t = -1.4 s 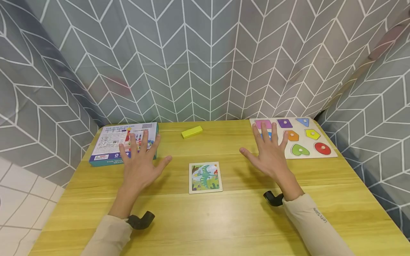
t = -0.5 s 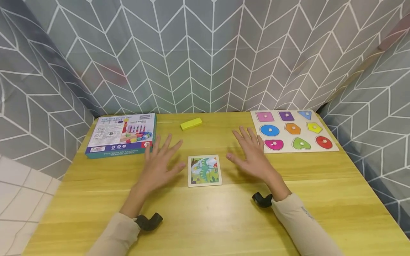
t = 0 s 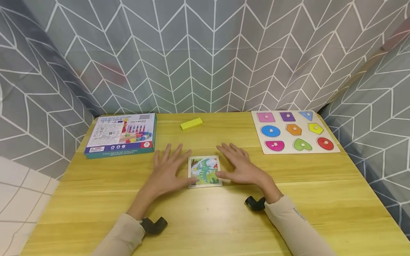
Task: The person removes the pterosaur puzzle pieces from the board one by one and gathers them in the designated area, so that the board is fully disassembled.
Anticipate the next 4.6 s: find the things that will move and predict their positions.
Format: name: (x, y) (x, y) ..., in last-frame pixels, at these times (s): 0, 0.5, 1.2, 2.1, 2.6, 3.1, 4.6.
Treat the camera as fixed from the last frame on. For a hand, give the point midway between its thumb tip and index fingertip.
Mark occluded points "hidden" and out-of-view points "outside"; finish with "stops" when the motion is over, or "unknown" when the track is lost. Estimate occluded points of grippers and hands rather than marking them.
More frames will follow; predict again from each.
dark green and pale blue corner jigsaw piece: (195, 163) (197, 160) (199, 154) (204, 153) stops
left hand: (192, 165) (195, 168) (193, 167) (200, 169) (201, 169) (205, 172) unknown
right hand: (215, 160) (211, 169) (211, 166) (214, 165) (207, 155) stops

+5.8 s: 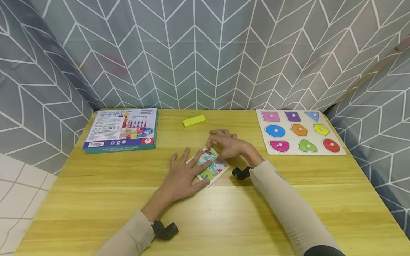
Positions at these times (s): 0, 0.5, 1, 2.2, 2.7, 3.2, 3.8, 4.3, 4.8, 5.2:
square wooden dinosaur puzzle board: (209, 166) (209, 166) (209, 165) (213, 161) (214, 160) (214, 160) hidden hidden (214, 160) (214, 161)
dark green and pale blue corner jigsaw piece: (208, 152) (208, 152) (206, 152) (204, 152) (204, 151) (204, 151) (205, 152) (205, 151) (206, 151) (215, 140)
right hand: (211, 157) (211, 155) (210, 151) (211, 148) (204, 151) (204, 151) (203, 152) (201, 152) (201, 151) (212, 140)

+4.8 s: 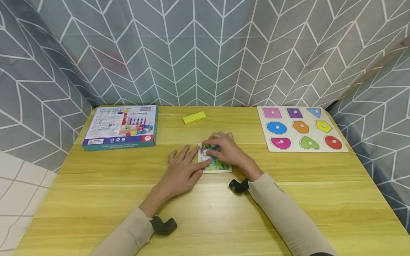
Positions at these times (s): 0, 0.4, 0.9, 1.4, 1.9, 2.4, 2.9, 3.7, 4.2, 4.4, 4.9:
dark green and pale blue corner jigsaw piece: (206, 149) (216, 138) (224, 131) (225, 128) (224, 125) stops
right hand: (202, 149) (213, 137) (222, 130) (222, 126) (222, 123) (222, 122) (223, 120) (224, 134) (215, 148) stops

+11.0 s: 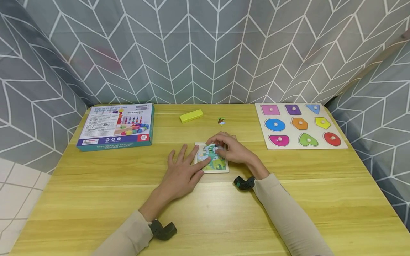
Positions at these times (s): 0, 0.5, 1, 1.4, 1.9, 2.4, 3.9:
light blue and teal edge jigsaw piece: (211, 148) (210, 148) (211, 148) (211, 148) (212, 143) (218, 135) (232, 122)
right hand: (209, 148) (208, 148) (207, 148) (207, 149) (210, 143) (216, 135) (231, 120)

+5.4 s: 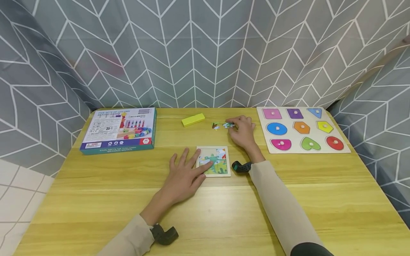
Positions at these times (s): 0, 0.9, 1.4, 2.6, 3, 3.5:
right hand: (226, 124) (227, 124) (224, 132) (216, 159) stops

